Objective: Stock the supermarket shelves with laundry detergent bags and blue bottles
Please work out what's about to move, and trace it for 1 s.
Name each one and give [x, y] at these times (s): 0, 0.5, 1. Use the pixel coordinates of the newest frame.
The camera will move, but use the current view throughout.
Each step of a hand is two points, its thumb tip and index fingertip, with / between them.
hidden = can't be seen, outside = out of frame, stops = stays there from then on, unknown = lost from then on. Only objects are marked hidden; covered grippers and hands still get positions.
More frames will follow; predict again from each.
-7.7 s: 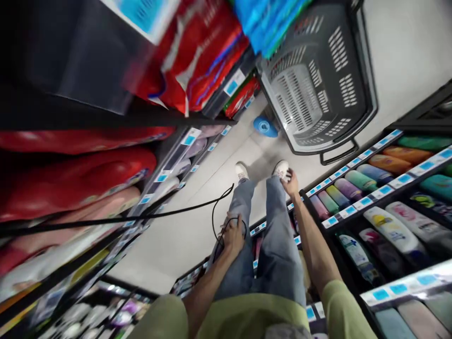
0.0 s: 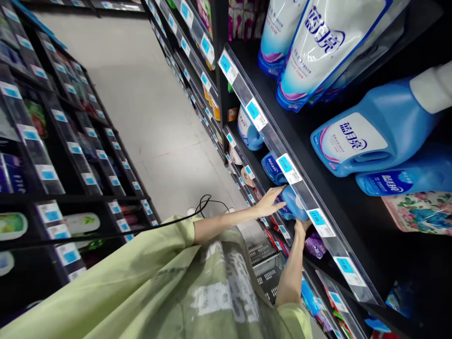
blue detergent bottle: [295, 202] [287, 195] [283, 195]
left hand: [287, 205]/[288, 188] [280, 195]/[278, 182] [276, 192]/[280, 180]

